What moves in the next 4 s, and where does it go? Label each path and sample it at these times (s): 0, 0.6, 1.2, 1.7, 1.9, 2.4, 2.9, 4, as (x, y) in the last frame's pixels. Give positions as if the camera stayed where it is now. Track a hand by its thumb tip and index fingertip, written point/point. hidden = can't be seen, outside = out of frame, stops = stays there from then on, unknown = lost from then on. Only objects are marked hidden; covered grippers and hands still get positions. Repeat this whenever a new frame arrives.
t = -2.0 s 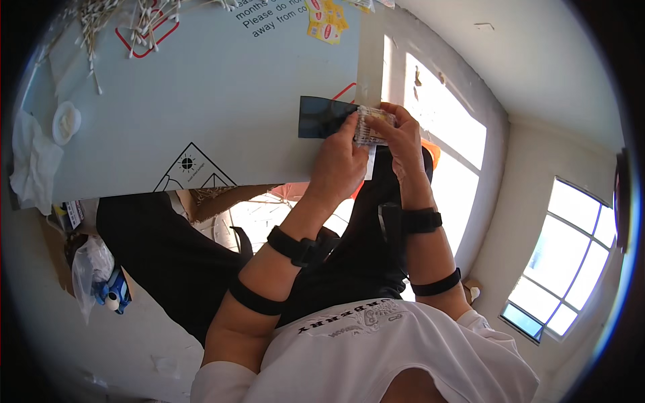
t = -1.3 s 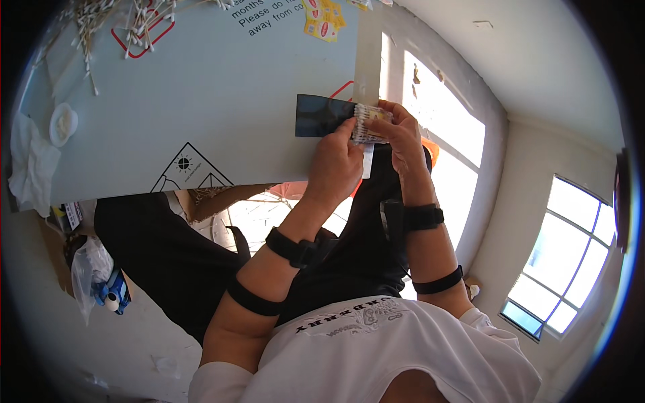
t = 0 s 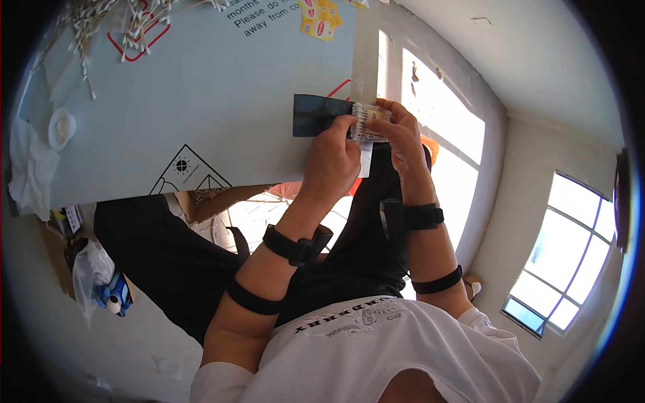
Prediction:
left hand: (354, 144)/(352, 124) (353, 139)/(353, 123) (354, 147)/(350, 127) (343, 135)/(339, 124) (342, 134)/(341, 124) (353, 147)/(353, 135) (356, 148)/(358, 132) (356, 148)/(358, 138)
right hand: (366, 122)/(372, 101) (366, 128)/(373, 103) (368, 120)/(371, 104) (389, 92)/(376, 108) (393, 93)/(378, 105) stops

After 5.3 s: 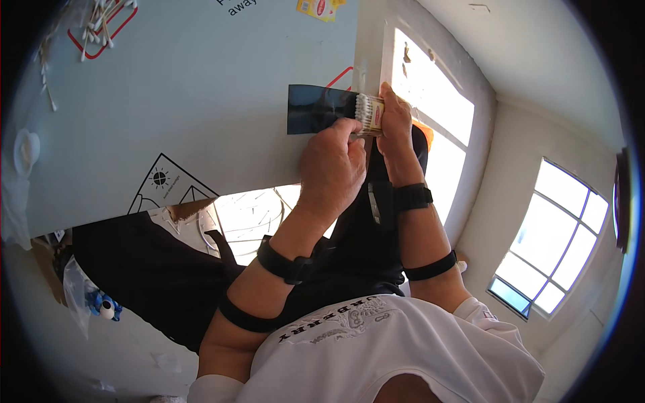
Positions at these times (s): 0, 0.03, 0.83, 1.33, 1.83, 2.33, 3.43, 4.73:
clear packet of cotton swabs with yellow label: (370, 114) (370, 114) (361, 112) (351, 109) (349, 109) (356, 111) (357, 110) (349, 109)
left hand: (361, 142)/(359, 131) (361, 142)/(359, 131) (348, 132)/(347, 124) (340, 130)/(340, 124) (338, 129)/(337, 123) (339, 128)/(335, 120) (342, 127)/(336, 116) (342, 126)/(339, 110)
right hand: (385, 82)/(370, 92) (385, 82)/(370, 92) (378, 80)/(366, 103) (370, 77)/(357, 100) (368, 76)/(354, 96) unknown

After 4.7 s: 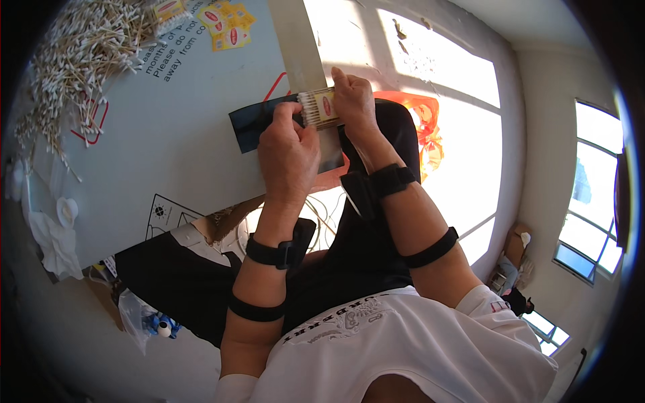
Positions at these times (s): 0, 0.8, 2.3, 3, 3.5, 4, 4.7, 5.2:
clear packet of cotton swabs with yellow label: (319, 108) (324, 108) (331, 104) (332, 105) (327, 107) (335, 106) (324, 107) (333, 105)
left hand: (308, 127)/(300, 114) (313, 135)/(304, 120) (320, 137)/(312, 112) (318, 137)/(309, 106) (308, 137)/(298, 101) (336, 150)/(321, 97) (325, 145)/(314, 96) (141, 119)/(118, 94)
right hand: (332, 69)/(330, 92) (335, 69)/(338, 95) (346, 65)/(343, 92) (346, 67)/(342, 93) (341, 65)/(343, 90) (363, 79)/(342, 89) (338, 86)/(335, 91) (182, 82)/(190, 65)

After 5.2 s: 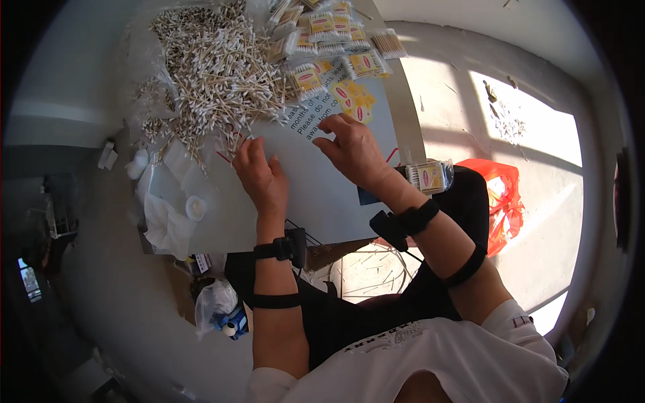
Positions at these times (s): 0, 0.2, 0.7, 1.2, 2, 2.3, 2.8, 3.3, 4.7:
small bunch of cotton swabs: hidden hidden (311, 140) (323, 150) (331, 176) (335, 184) (338, 188) (340, 193) (344, 190)
left hand: (278, 160)/(261, 136) (274, 142)/(250, 117) (275, 147)/(245, 123) (330, 197)/(315, 163) (336, 189)/(325, 161) (338, 196)/(321, 168) unknown
right hand: (319, 143)/(325, 131) (273, 126)/(276, 113) (330, 145)/(329, 143) (352, 177)/(351, 156) (338, 153)/(341, 150) (339, 155)/(343, 154) (342, 166)/(346, 163) (351, 200)/(355, 193) (357, 195)/(357, 189)

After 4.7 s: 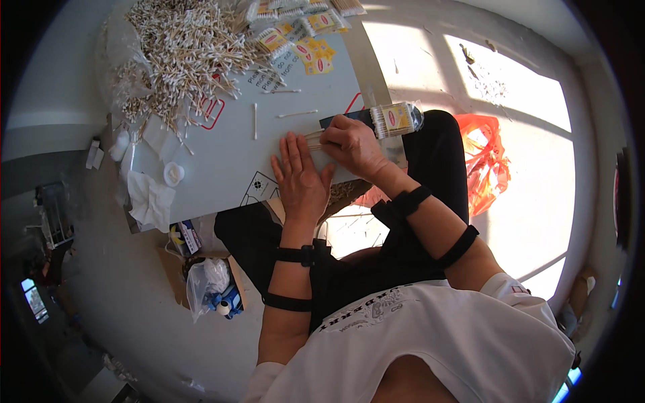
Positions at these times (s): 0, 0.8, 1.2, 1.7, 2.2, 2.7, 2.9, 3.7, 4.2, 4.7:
single cotton swab: (255, 121) (255, 121) (255, 121) (255, 121) (287, 112) (290, 114) hidden hidden hidden hidden
right hand: (327, 145)/(326, 139) (317, 114)/(317, 102) (300, 95)/(302, 89) (314, 120)/(318, 113) (282, 87)/(294, 80) (288, 98)/(291, 96) (293, 108)/(297, 105) (273, 71)/(275, 67) (294, 93)/(295, 93) (299, 102)/(301, 102)

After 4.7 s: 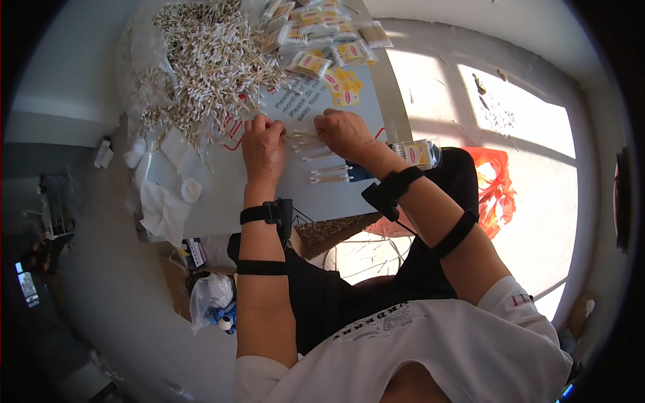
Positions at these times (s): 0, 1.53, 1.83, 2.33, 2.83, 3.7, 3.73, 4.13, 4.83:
left hand: (276, 137)/(280, 124) (336, 173)/(306, 142) (338, 171)/(302, 142) (340, 169)/(305, 139) (334, 169)/(310, 142) (317, 172)/(297, 150) (311, 170)/(291, 149) (325, 171)/(305, 145) (346, 185)/(310, 148)
right hand: (322, 131)/(324, 130) (337, 149)/(331, 147) (336, 144)/(337, 142) (334, 144)/(338, 143) (353, 170)/(353, 147) (349, 160)/(347, 139) (347, 160)/(346, 140) (344, 149)/(339, 138) (333, 164)/(339, 164)

